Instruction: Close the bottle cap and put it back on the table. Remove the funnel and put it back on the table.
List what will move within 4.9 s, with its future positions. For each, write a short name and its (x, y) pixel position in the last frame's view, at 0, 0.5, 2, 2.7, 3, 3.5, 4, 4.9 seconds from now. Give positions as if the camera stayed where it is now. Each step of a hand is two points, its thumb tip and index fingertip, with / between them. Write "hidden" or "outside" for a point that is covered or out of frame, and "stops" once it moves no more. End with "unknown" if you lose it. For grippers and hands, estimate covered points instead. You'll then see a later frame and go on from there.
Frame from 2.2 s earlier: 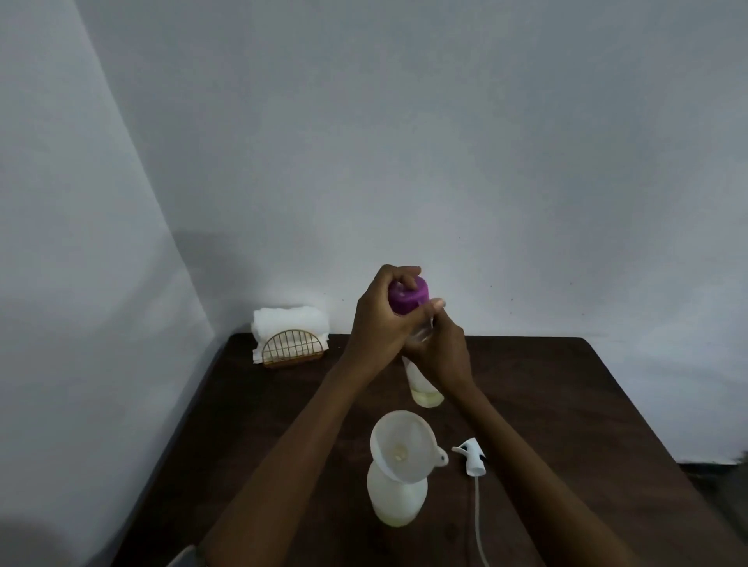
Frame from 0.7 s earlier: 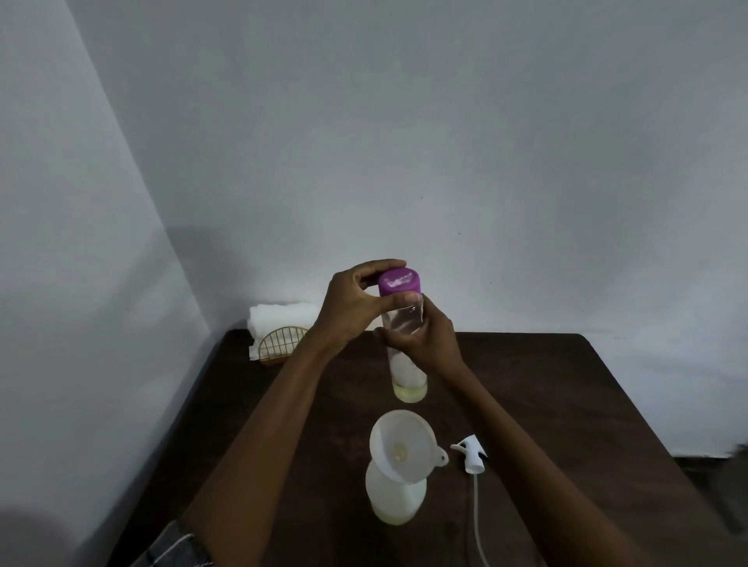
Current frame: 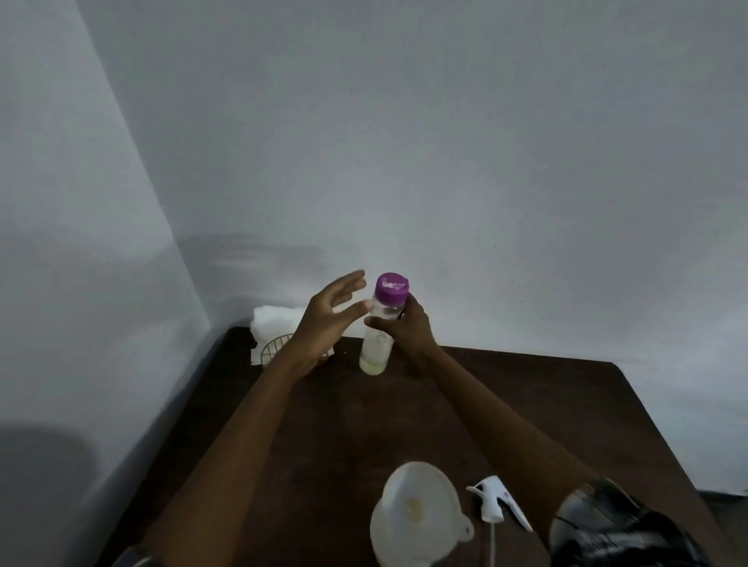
clear bottle with yellow liquid: (381, 333) (360, 328) stops
purple bottle cap: (392, 289) (363, 291) stops
white plastic funnel: (421, 509) (421, 509) (419, 509) (422, 497) (423, 499) (422, 500) (425, 488) (415, 358)
left hand: (373, 302)/(365, 270) (342, 347)/(347, 334) (388, 493)/(395, 466) (383, 482)/(390, 461) (385, 484)/(391, 463) (386, 483)/(393, 463) (388, 468)/(395, 451) (396, 368)/(394, 348)
right hand: (364, 320)/(386, 297) (344, 317)/(366, 305) (468, 510)/(456, 508) (469, 503)/(455, 490) (470, 504)/(454, 491) (469, 502)/(453, 491) (472, 492)/(457, 473) (441, 360)/(439, 357)

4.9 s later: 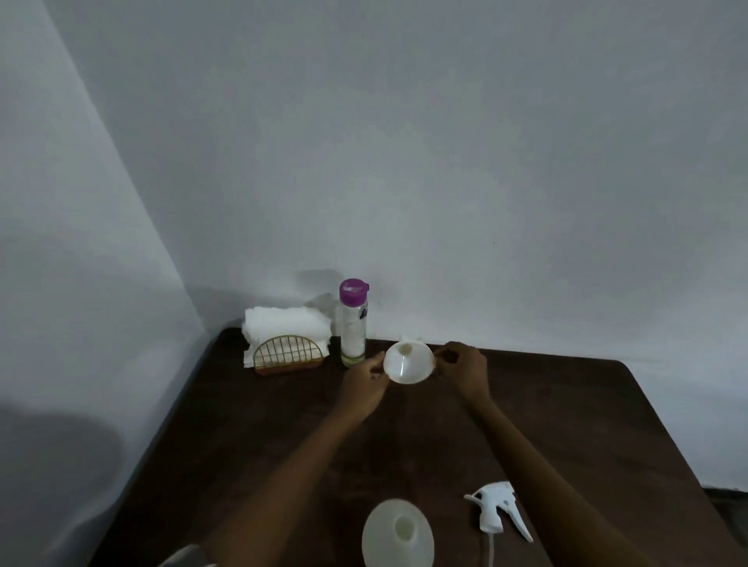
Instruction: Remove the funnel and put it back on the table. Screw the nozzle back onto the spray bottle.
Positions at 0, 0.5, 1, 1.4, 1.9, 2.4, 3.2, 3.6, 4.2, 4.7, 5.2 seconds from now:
white trigger nozzle with tube: (496, 502) (496, 502) (496, 502) (496, 502) (492, 500) (548, 379) (565, 392) (564, 395) (549, 410) (479, 448) (423, 479)
left hand: (389, 373)/(387, 350) (386, 381)/(380, 351) (379, 397)/(375, 366) (389, 452)/(402, 436) (390, 500)/(405, 473) (393, 518)/(412, 489) (443, 504)/(440, 497) (401, 495)/(404, 481) (415, 531)/(410, 501) (412, 534)/(404, 499) (413, 541)/(403, 506)
right hand: (437, 363)/(434, 360) (427, 368)/(421, 364) (454, 393)/(452, 383) (494, 483)/(502, 482) (477, 504)/(497, 495) (546, 364)/(557, 377) (554, 364)/(574, 378) (537, 383)/(567, 405) (516, 418)/(543, 420) (458, 467)/(477, 449) (411, 511)/(424, 486)

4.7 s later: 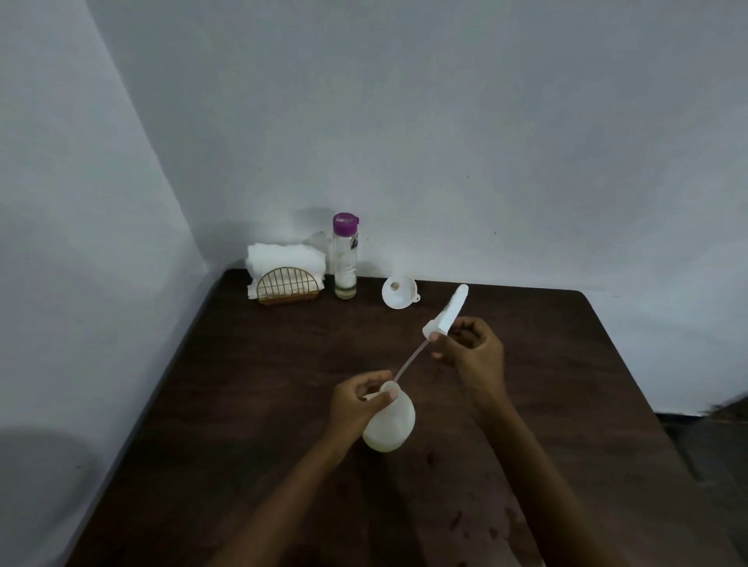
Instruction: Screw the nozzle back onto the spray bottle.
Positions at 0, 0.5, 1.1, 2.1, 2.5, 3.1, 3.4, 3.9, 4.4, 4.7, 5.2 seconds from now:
white trigger nozzle with tube: (446, 316) (404, 342) (397, 370) (400, 365) (400, 365) (401, 363) (403, 371) stops
left hand: (396, 392)/(390, 371) (397, 398)/(390, 376) (396, 395)/(387, 374) (396, 380)/(395, 363) (384, 379)/(380, 359) (383, 374)/(383, 350) (388, 381)/(392, 357) stops
right hand: (431, 333)/(445, 320) (395, 367)/(405, 351) (390, 391)/(398, 382) (383, 387)/(389, 380) (382, 386)/(388, 381) (381, 389)/(391, 380) (383, 392)/(391, 383) (381, 389)/(393, 383) (381, 386)/(390, 384) (387, 389)/(387, 388) (387, 390)/(386, 385)

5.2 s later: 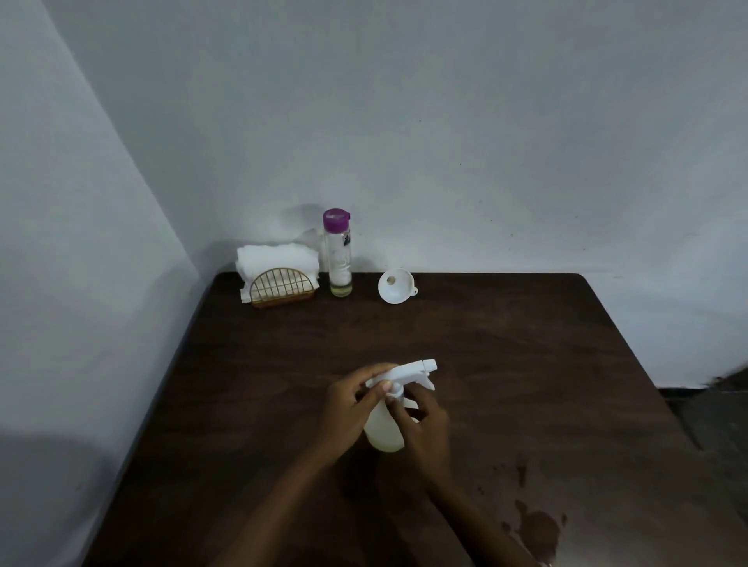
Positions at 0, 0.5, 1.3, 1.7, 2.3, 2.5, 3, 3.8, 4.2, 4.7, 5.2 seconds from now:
white trigger nozzle with tube: (406, 374) (405, 374) (405, 374) (405, 374) (405, 376) (405, 376) (406, 377) (405, 378) (404, 377) (405, 377) (412, 355)
left hand: (388, 382)/(394, 361) (389, 382)/(393, 362) (387, 384)/(392, 364) (387, 384)/(393, 362) (388, 384)/(393, 364) (387, 385)/(392, 364) (389, 386)/(394, 364) (388, 386)/(394, 366) (387, 385)/(394, 365) (389, 385)/(395, 365) (395, 463)/(373, 371)

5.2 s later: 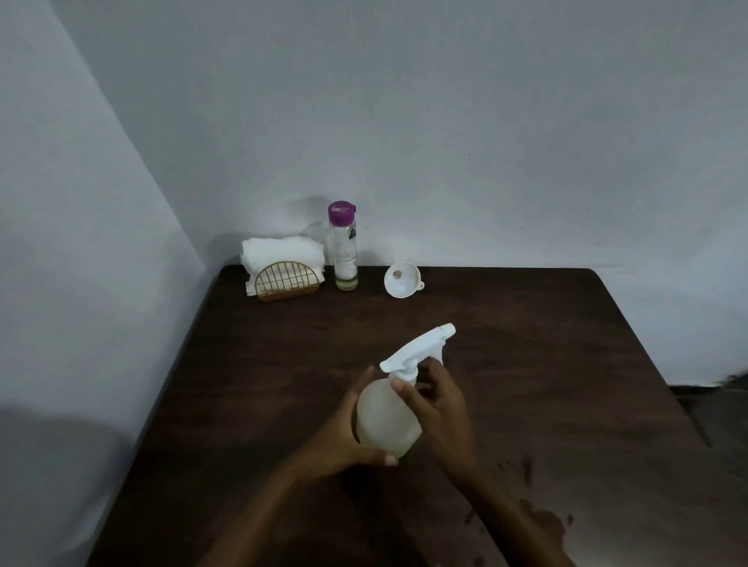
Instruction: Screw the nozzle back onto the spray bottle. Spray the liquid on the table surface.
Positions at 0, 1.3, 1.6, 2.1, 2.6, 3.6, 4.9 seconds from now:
translucent white spray bottle: (388, 419) (448, 451) (482, 462) (523, 533) (541, 563) (487, 540) (511, 542)
white trigger nozzle with tube: (417, 352) (465, 345) (505, 362) (503, 406) (507, 426) (411, 431) (555, 437)
left hand: (399, 460)/(377, 367) (462, 482)/(438, 413) (515, 496)/(456, 420) (513, 535)/(512, 501) (534, 556)/(528, 524) (468, 527)/(468, 510) (489, 495)/(482, 482)
right hand: (390, 382)/(395, 369) (465, 383)/(456, 354) (477, 376)/(467, 359) (482, 409)/(475, 413) (486, 435)/(485, 449) (393, 447)/(401, 436) (541, 424)/(534, 416)

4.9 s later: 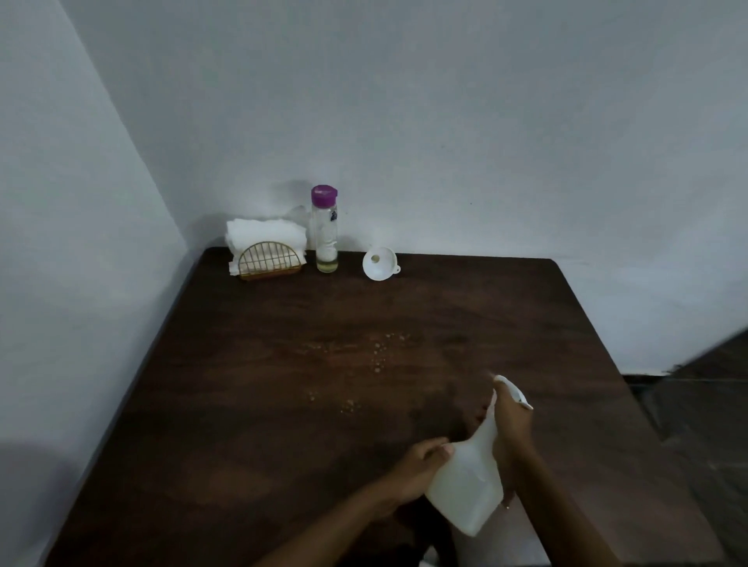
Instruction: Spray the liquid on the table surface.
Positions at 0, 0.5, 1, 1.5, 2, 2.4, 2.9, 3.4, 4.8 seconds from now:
translucent white spray bottle: (469, 482) (500, 522) (521, 548) (520, 546) (450, 498) (416, 462) (426, 446) (468, 459) (457, 248)
white trigger nozzle with tube: (510, 393) (510, 411) (484, 428) (450, 440) (379, 409) (344, 385) (394, 347) (472, 356) (459, 206)
left hand: (451, 440)/(446, 435) (481, 486)/(471, 477) (492, 523)/(491, 518) (488, 520)/(486, 531) (418, 470)/(421, 486) (390, 444)/(396, 449) (410, 430)/(408, 416) (466, 440)/(452, 420) (421, 300)/(423, 296)
right hand: (497, 381)/(492, 376) (489, 399)/(484, 415) (466, 429)/(464, 449) (437, 455)/(425, 443) (371, 430)/(357, 413) (323, 405)/(323, 389) (384, 350)/(401, 348) (456, 354)/(456, 343) (467, 221)/(466, 218)

